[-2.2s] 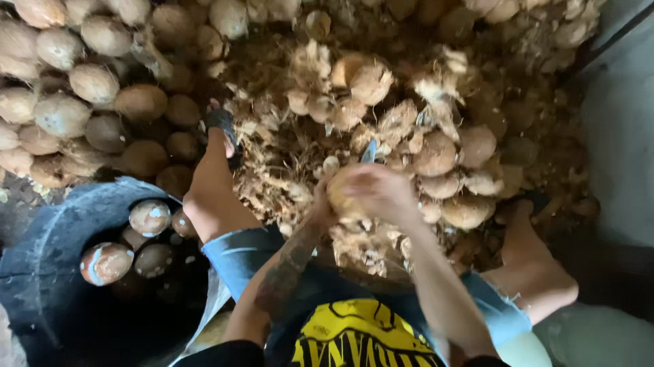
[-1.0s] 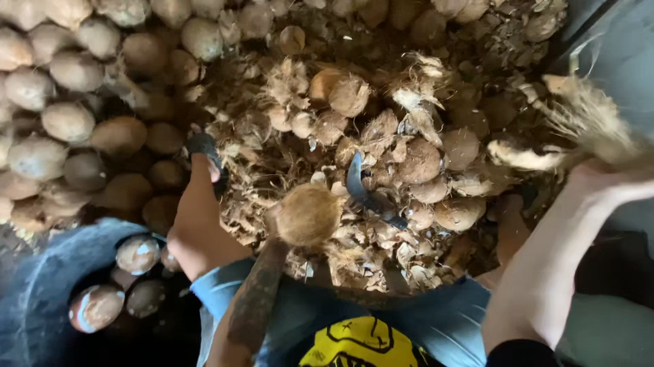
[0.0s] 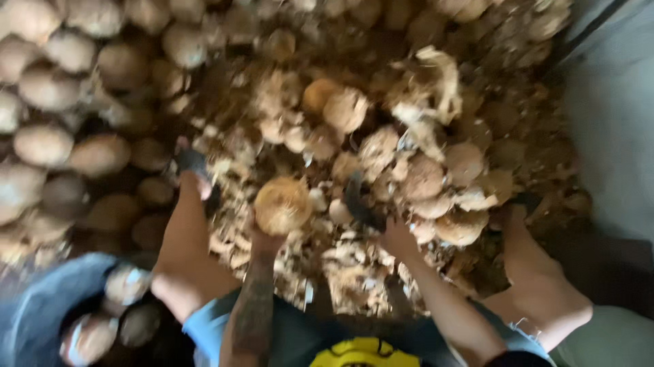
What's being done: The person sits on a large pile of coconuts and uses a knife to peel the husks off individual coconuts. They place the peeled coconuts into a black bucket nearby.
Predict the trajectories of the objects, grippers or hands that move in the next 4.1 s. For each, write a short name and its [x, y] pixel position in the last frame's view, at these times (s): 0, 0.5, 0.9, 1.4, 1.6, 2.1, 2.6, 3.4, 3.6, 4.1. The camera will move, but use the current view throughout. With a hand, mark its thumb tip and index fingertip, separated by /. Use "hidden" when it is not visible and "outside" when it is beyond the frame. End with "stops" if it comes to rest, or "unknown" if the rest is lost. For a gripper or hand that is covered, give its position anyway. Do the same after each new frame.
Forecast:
coconut: [283, 205] [294, 219] [304, 226] [309, 229] [307, 232] [315, 236] [310, 235] [305, 236] [307, 235] [318, 236]
curved knife: [362, 209] [362, 250] [360, 326] [370, 328] [367, 291] [365, 304] [376, 291] [425, 315] [428, 336] [374, 312]
left hand: [254, 212]/[272, 199] [261, 214]/[285, 206] [278, 219]/[298, 217] [286, 218]/[305, 216] [282, 218]/[302, 216] [298, 222]/[310, 223] [289, 220]/[309, 224] [276, 216]/[304, 217] [282, 220]/[307, 218] [294, 218]/[318, 213]
right hand: [359, 245]/[386, 227] [350, 273]/[361, 271] [352, 317]/[352, 318] [351, 318]/[363, 322] [363, 318]/[371, 329] [356, 323]/[361, 331] [363, 313]/[371, 317] [387, 306]/[390, 316] [358, 313]/[362, 313] [356, 350]/outside

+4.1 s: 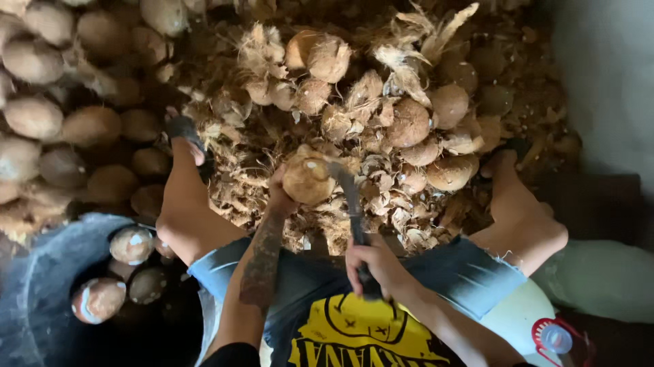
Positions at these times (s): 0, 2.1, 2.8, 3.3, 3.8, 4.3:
coconut: [309, 178] [299, 176] [287, 170] [300, 184] stops
curved knife: [355, 214] hidden [359, 202] [350, 223] [425, 273] [443, 294]
left hand: [283, 162]/[308, 157] [274, 169]/[291, 158] [255, 161]/[285, 158] [283, 167]/[308, 173] [282, 166]/[305, 167] [275, 167]/[296, 164]
right hand: [346, 264]/[355, 282] [347, 246]/[360, 255] [355, 231]/[365, 245] [351, 253]/[356, 255] [364, 245]/[366, 250] [362, 245]/[379, 238]

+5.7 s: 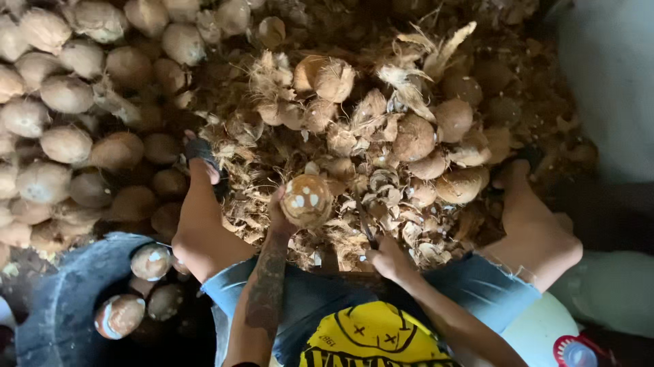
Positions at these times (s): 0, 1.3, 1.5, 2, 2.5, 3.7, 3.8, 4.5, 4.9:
coconut: [307, 200] [292, 181] [303, 190] [303, 193] [298, 193] [299, 198] [300, 195] [300, 191] [301, 190]
curved knife: [366, 224] [363, 201] [466, 253] [408, 197] [367, 215] [385, 203] [470, 275] [360, 240] [380, 208]
left hand: [285, 183]/[301, 181] [264, 180]/[288, 170] [281, 179]/[300, 175] [280, 181]/[299, 180] [271, 182]/[294, 179] [281, 182]/[298, 185] [281, 180]/[297, 185] [283, 175]/[299, 184] [280, 177]/[296, 177]
right hand: [363, 255]/[370, 258] [363, 246]/[371, 260] [364, 246]/[367, 250] [368, 247]/[372, 256] [362, 252]/[372, 258] [363, 241]/[369, 256] [365, 239]/[365, 250] [343, 251]/[353, 254] [360, 247]/[363, 254]

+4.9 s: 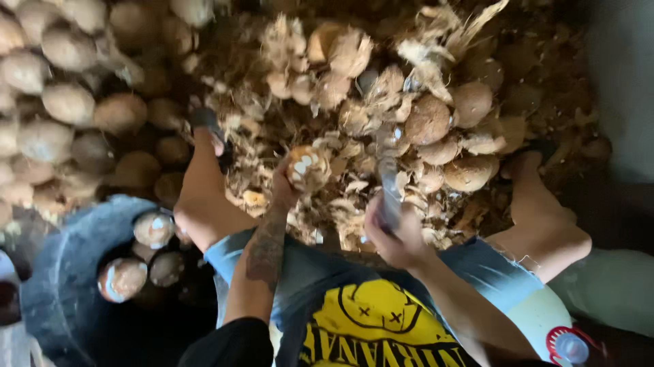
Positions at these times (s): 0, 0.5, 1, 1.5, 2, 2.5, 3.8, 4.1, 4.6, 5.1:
coconut: [309, 169] [312, 170] [309, 173] [314, 184] [316, 179] [306, 173] [313, 166] [304, 171] [313, 168] [306, 161]
curved knife: [389, 192] [370, 198] [374, 193] [361, 221] [538, 320] [449, 179] [357, 191] [476, 226] [370, 225] [379, 239]
left hand: [288, 155]/[304, 156] [292, 157]/[305, 160] [288, 158]/[305, 158] [290, 153]/[310, 155] [300, 161]/[321, 166] [282, 160]/[303, 158] [282, 155]/[309, 150] [281, 158]/[302, 157] [295, 167]/[311, 160] [280, 161]/[298, 153]
right hand: [366, 229]/[369, 237] [364, 225]/[367, 226] [371, 231]/[376, 246] [355, 243]/[366, 251] [387, 243]/[386, 243] [380, 221]/[382, 233] [345, 229]/[346, 231] [371, 245]/[379, 243] [350, 238]/[353, 236] [346, 232]/[352, 232]

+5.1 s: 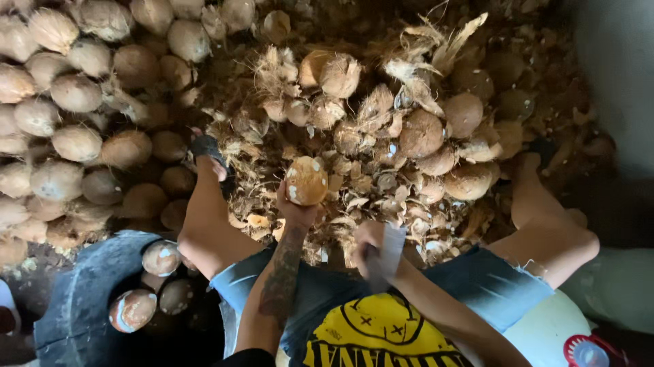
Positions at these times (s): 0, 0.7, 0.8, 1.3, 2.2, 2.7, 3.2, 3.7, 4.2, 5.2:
coconut: [307, 180] [311, 196] [308, 199] [305, 193] [314, 197] [323, 199] [325, 194] [325, 195] [323, 193] [327, 205]
curved knife: [384, 255] [346, 217] [368, 223] [374, 225] [379, 228] [350, 221] [358, 256] [348, 223] [367, 216] [354, 225]
left hand: [282, 183]/[298, 173] [288, 184]/[310, 180] [284, 185]/[303, 182] [276, 185]/[307, 173] [292, 185]/[309, 183] [311, 181]/[325, 184] [310, 180]/[327, 186] [310, 181]/[327, 187] [299, 183]/[322, 182] [318, 186]/[336, 194]
right hand: [351, 250]/[357, 249] [365, 249]/[367, 256] [373, 249]/[379, 264] [371, 248]/[376, 254] [379, 254]/[382, 257] [379, 250]/[381, 243] [367, 263]/[372, 255] [361, 255]/[367, 248] [368, 251]/[375, 258] [378, 259]/[381, 259]

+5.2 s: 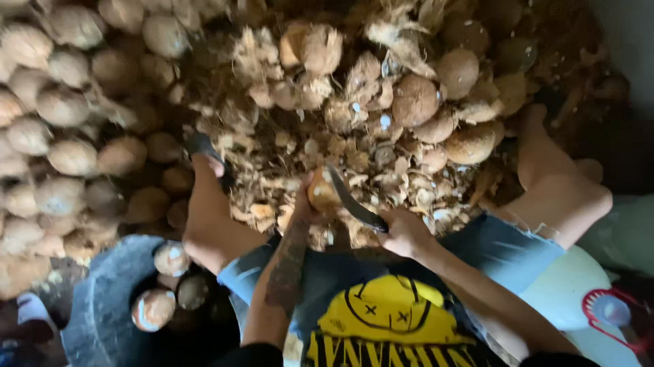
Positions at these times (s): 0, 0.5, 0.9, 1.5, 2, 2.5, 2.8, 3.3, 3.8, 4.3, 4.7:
coconut: [325, 190] [320, 187] [314, 184] [311, 179] [314, 179] [319, 182] [320, 179] [319, 183] [317, 178] [295, 181] [240, 182]
curved knife: [354, 206] [350, 211] [379, 181] [348, 188] [346, 207] [346, 202] [340, 222] [363, 189] [370, 167] [355, 139] [362, 157]
left hand: [314, 171]/[333, 177] [294, 168]/[318, 168] [287, 173]/[312, 168] [287, 166]/[307, 166] [302, 162]/[316, 167] [302, 164]/[319, 169] [306, 159]/[324, 164] [295, 165]/[317, 167] [292, 162]/[316, 163] [267, 175]/[290, 170] [202, 186]/[228, 170]
right hand: [381, 237]/[385, 238] [372, 233]/[377, 234] [385, 224]/[392, 223] [368, 215]/[368, 203] [373, 228]/[369, 215] [374, 229]/[372, 222] [373, 244]/[369, 224] [375, 227]/[380, 228] [376, 205]/[384, 201] [379, 160]/[378, 143] [307, 166]/[303, 155]

